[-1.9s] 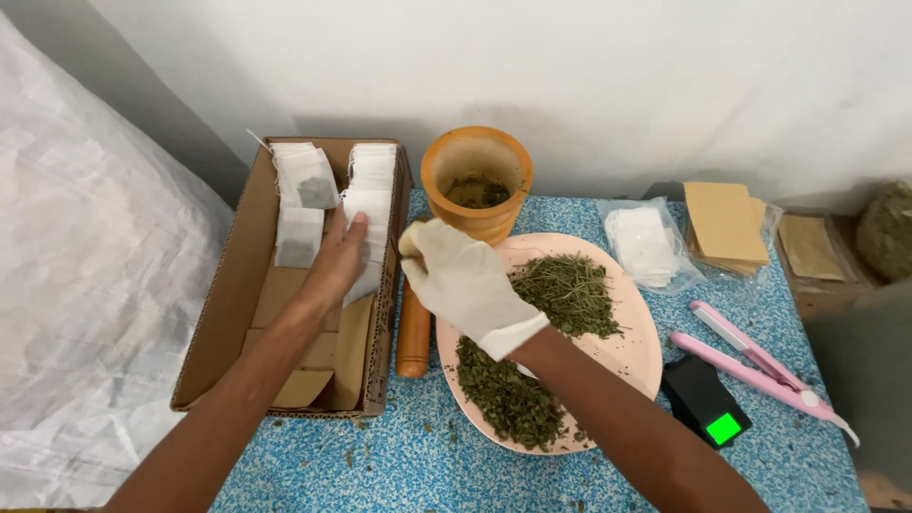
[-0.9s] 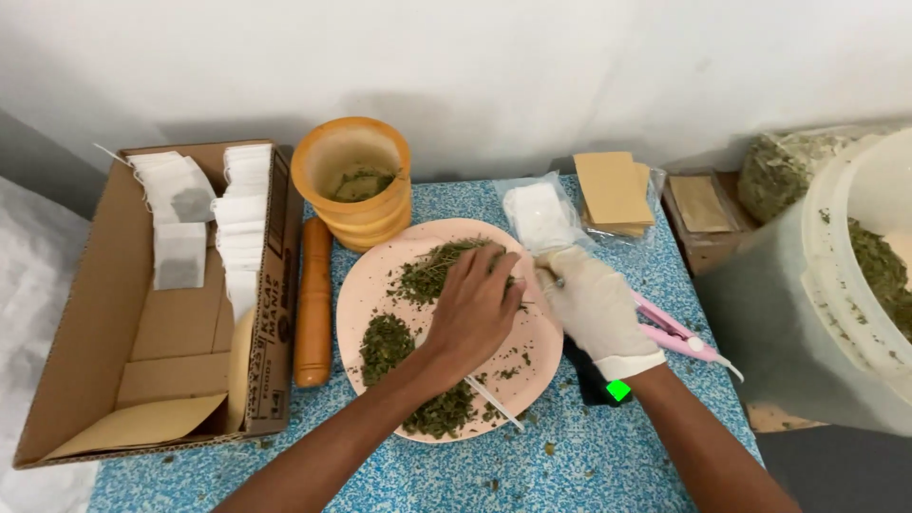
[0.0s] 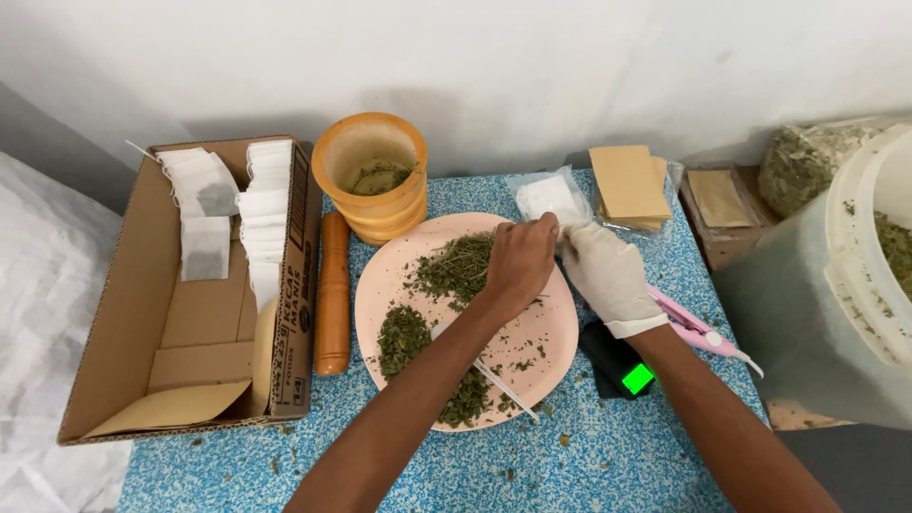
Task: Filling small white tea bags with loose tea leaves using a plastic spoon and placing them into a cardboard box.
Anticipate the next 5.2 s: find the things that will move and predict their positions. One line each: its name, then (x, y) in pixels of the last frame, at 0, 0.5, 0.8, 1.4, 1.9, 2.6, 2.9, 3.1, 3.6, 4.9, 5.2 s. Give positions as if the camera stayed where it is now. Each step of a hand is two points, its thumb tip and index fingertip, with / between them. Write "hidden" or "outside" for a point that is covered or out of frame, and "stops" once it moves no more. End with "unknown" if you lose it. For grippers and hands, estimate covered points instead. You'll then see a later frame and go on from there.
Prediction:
white drawstring tea bag: (564, 218) (581, 240) (531, 266) (473, 298) (454, 322) (440, 314) (432, 307) (444, 318) (458, 318) (462, 343) (468, 317)
left hand: (557, 230)/(552, 242) (557, 221)/(558, 229) (506, 280)/(503, 270) (450, 318)/(454, 311) (453, 326)/(460, 320) (451, 332)/(452, 339) (451, 326)/(449, 330) (453, 333)/(459, 329) (445, 320)/(429, 288) (436, 317)/(445, 319) (400, 297)/(415, 275)
right hand: (567, 244)/(570, 244) (611, 245)/(613, 239) (566, 242)/(563, 238) (466, 336)/(470, 320) (469, 335)/(470, 320) (479, 332)/(462, 330) (458, 348)/(447, 321) (461, 336)/(458, 323) (484, 312)/(476, 314) (493, 322)/(489, 329) (497, 307)/(488, 313)

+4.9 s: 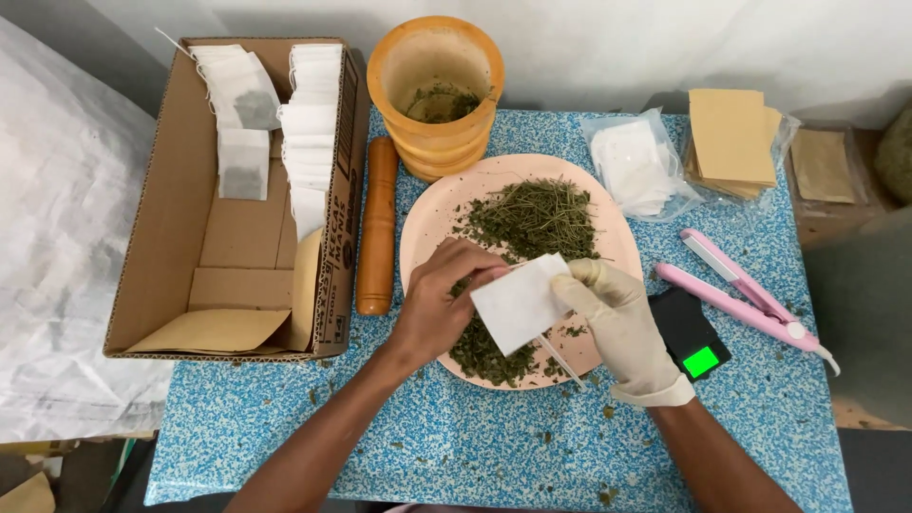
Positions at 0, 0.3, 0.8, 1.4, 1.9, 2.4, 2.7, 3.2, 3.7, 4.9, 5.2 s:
white drawstring tea bag: (522, 302) (529, 273) (516, 277) (516, 284) (515, 290) (519, 287) (520, 284) (521, 284) (520, 282) (485, 233) (483, 241)
white plastic spoon: (542, 339) (542, 339) (542, 339) (542, 339) (542, 339) (542, 339) (542, 339) (542, 339) (542, 339) (527, 328) (529, 301)
left hand: (497, 271)/(508, 275) (458, 244)/(479, 221) (505, 279)/(513, 270) (500, 277)/(506, 272) (496, 280)/(505, 278) (508, 281)/(518, 274) (506, 281)/(518, 275) (514, 283)/(527, 265) (511, 283)/(523, 275) (499, 256)/(490, 212) (496, 262)/(487, 219)
right hand: (557, 283)/(551, 290) (564, 267)/(552, 272) (545, 290)/(524, 281) (539, 289)/(529, 273) (518, 315)/(528, 280) (525, 295)/(523, 288) (523, 293)/(522, 296) (525, 291)/(536, 285) (526, 290)/(539, 277) (525, 347)/(532, 308) (533, 314)/(530, 289)

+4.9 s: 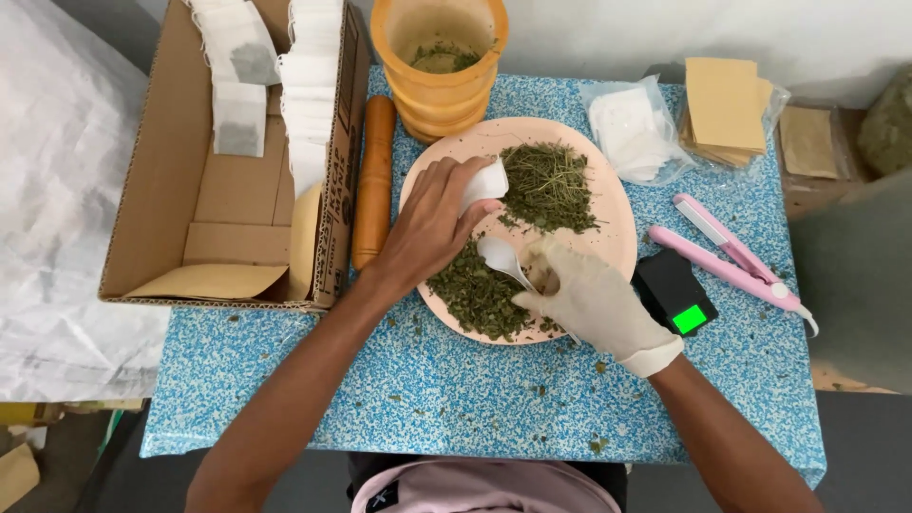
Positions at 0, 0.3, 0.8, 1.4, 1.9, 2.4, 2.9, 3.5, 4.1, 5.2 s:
white drawstring tea bag: (484, 184) (482, 192) (471, 189) (465, 187) (470, 193) (470, 193) (469, 193) (468, 194) (469, 193) (476, 203)
white plastic spoon: (523, 279) (527, 250) (536, 207) (510, 256) (568, 212) (551, 211) (525, 246) (537, 222) (606, 148) (553, 230)
left hand: (498, 206)/(490, 163) (495, 212)/(486, 171) (476, 210)/(472, 167) (468, 204)/(468, 164) (474, 212)/(473, 171) (481, 216)/(470, 171) (478, 214)/(469, 170) (476, 215)/(466, 171) (477, 216)/(466, 173) (487, 227)/(478, 173)
right hand: (520, 301)/(527, 264) (529, 267)/(527, 244) (533, 226)/(516, 205) (513, 256)/(489, 263) (568, 211)/(559, 230) (547, 223)/(518, 220) (520, 271)/(507, 256) (528, 257)/(515, 237) (599, 161)/(586, 145) (545, 221)/(547, 226)

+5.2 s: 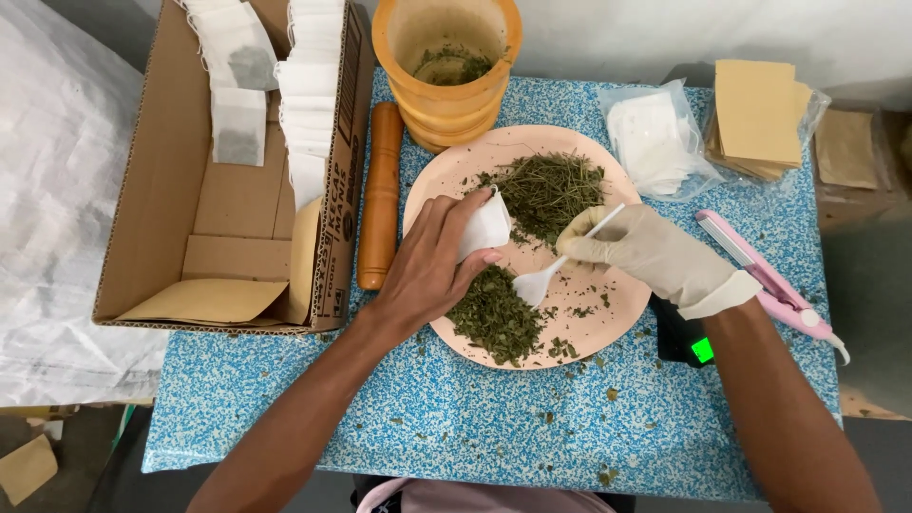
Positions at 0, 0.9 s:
white plastic spoon: (567, 255) (601, 221)
right hand: (558, 243)/(560, 247) (620, 193)/(607, 216)

